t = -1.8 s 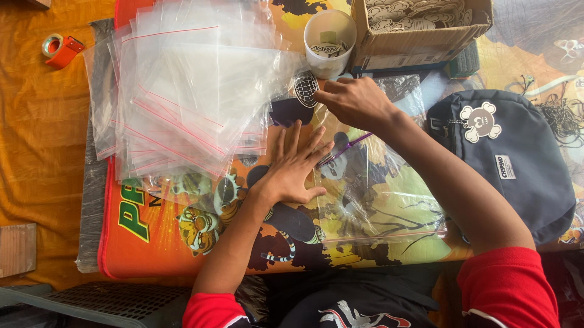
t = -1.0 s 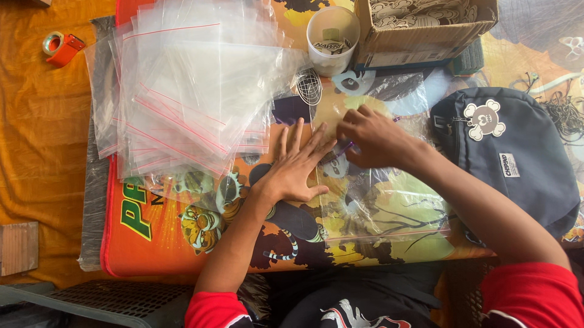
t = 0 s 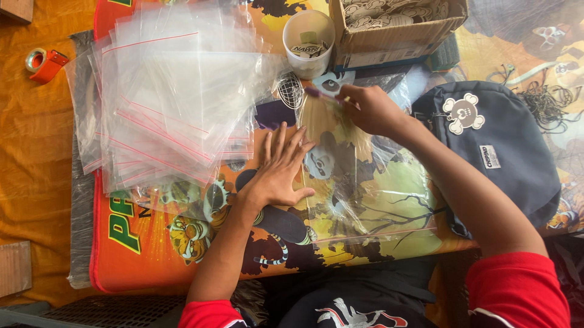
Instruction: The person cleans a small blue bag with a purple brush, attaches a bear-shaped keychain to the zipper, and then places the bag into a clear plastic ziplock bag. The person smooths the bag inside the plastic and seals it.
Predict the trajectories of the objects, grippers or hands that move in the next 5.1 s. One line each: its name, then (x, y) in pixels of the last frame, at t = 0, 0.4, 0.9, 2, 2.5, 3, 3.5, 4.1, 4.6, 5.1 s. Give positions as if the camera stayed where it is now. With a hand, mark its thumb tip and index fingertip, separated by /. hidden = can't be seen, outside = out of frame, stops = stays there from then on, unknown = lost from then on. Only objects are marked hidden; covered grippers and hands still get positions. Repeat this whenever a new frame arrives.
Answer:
purple toothbrush: (332, 98) (354, 102) (395, 91) (375, 158) (385, 188) (437, 200) (404, 241) (366, 249) (364, 214) (328, 213)
left hand: (315, 196)/(313, 141) (314, 195)/(315, 144) (316, 195)/(316, 144) (317, 196)/(317, 146) (316, 195)/(319, 146) (320, 195)/(320, 146) (319, 192)/(323, 148) (317, 194)/(320, 147) (315, 185)/(316, 148) (308, 172)/(316, 146)
right hand: (344, 104)/(338, 99) (366, 114)/(358, 106) (404, 114)/(403, 103) (391, 183)/(381, 162) (401, 211)/(392, 195) (436, 232)/(441, 211) (418, 278)/(414, 255) (387, 277)/(375, 257) (389, 236)/(379, 227) (354, 232)/(335, 217)

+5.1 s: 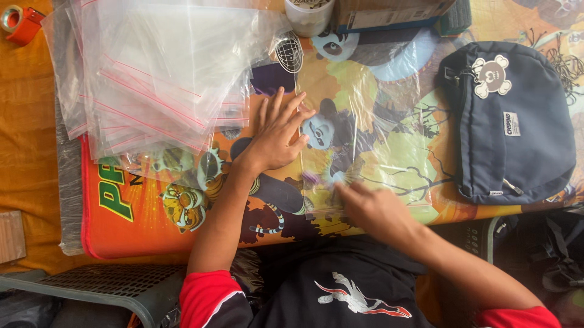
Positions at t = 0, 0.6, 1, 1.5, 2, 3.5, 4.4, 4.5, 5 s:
purple toothbrush: (325, 182) (332, 178) (324, 185) (313, 71) (354, 63) (346, 91) (395, 93) (355, 136) (367, 156)
left hand: (306, 140)/(314, 114) (305, 138)/(313, 114) (303, 145)/(314, 112) (309, 171)/(308, 102) (310, 170)/(309, 102) (315, 169)/(308, 105) stops
right hand: (350, 202)/(332, 186) (356, 191)/(343, 183) (352, 189)/(340, 189) (334, 80)/(329, 77) (368, 82)/(362, 74) (361, 100)/(350, 95) (410, 122)/(404, 105) (375, 161)/(363, 140) (385, 175)/(378, 166)

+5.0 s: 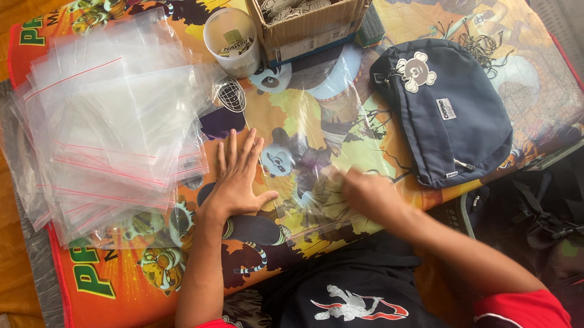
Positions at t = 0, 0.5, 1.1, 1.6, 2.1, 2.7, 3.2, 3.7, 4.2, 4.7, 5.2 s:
purple toothbrush: (328, 172) (323, 184) (349, 205) (335, 171) (335, 181) (353, 230) (394, 190) (366, 129) (344, 74) (394, 116) (428, 115)
clear plastic ziplock bag: (319, 146) (319, 146) (319, 146) (319, 146) (319, 146) (319, 146) (319, 146) (319, 146) (319, 146) (327, 149) (373, 170)
left hand: (280, 196)/(261, 140) (280, 197)/(262, 140) (281, 198)/(262, 140) (281, 199)/(262, 141) (283, 191)/(262, 142) (289, 201)/(266, 141) (290, 199)/(266, 139) (287, 200)/(263, 141) (288, 201)/(262, 141) (307, 207)/(318, 184) (300, 150)/(306, 169)
right hand: (350, 186)/(342, 179) (352, 205)/(336, 199) (371, 214)/(363, 210) (357, 191)/(347, 180) (361, 207)/(350, 199) (380, 253)/(366, 239) (408, 220)/(402, 198) (380, 149)/(376, 141) (361, 88)/(355, 87) (419, 133)/(408, 116) (439, 132)/(427, 134)

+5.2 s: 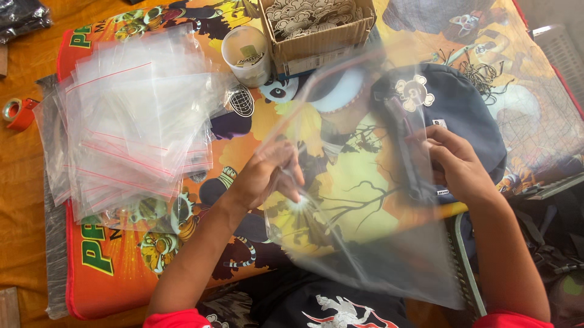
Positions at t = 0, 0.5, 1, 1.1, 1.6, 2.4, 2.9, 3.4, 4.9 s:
purple toothbrush: (412, 129) (410, 127) (342, 189) (339, 194) (334, 177) (298, 183) (298, 182) (273, 104) (347, 92)
clear plastic ziplock bag: (360, 178) (329, 158) (323, 165) (320, 161) stops
left hand: (290, 149)/(294, 168) (277, 129)/(287, 150) (288, 173)/(280, 148) (287, 169)/(285, 144) (273, 171)/(272, 148) (267, 169)/(270, 148) (275, 185)/(270, 145) (281, 194)/(266, 143) (282, 193)/(275, 151)
right hand: (422, 146)/(411, 147) (419, 145)/(411, 150) (352, 206)/(352, 188) (349, 212)/(353, 193) (342, 200)/(346, 178) (327, 191)/(313, 187) (327, 183)/(318, 185) (287, 110)/(284, 108) (361, 111)/(357, 104)

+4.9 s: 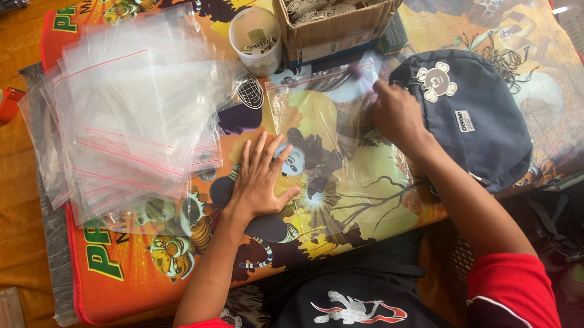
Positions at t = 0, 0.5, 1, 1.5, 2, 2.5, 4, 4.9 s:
purple toothbrush: (365, 80) (379, 81) (380, 92) (376, 120) (351, 169) (384, 173) (389, 233) (353, 194)
right hand: (380, 100)/(375, 93) (390, 104)/(389, 94) (392, 122)/(388, 107) (387, 142)/(381, 131) (374, 188)/(358, 174) (401, 198)/(396, 182) (405, 259)/(396, 247) (376, 222)/(365, 203)

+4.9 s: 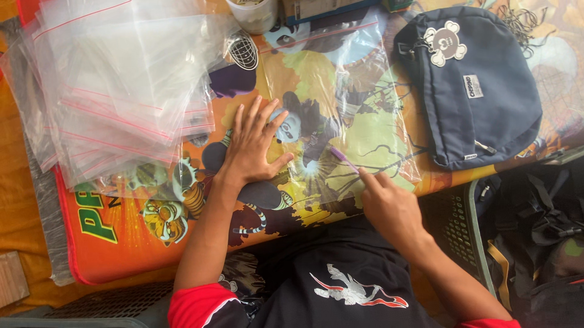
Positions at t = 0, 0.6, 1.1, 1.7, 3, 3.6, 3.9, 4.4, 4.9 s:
purple toothbrush: (349, 163) (316, 191) (312, 156) (284, 61) (342, 91) (387, 91) (358, 142) (402, 143) (388, 181)
left hand: (295, 157)/(287, 113) (290, 152)/(287, 114) (288, 160)/(286, 109) (297, 169)/(283, 107) (298, 165)/(291, 113) stops
right hand: (370, 192)/(360, 171) (340, 205)/(325, 192) (343, 165)/(332, 158) (303, 75)/(298, 67) (367, 113)/(353, 100) (395, 126)/(392, 105) (382, 161)/(371, 149) (408, 171)/(409, 151) (401, 209)/(396, 190)

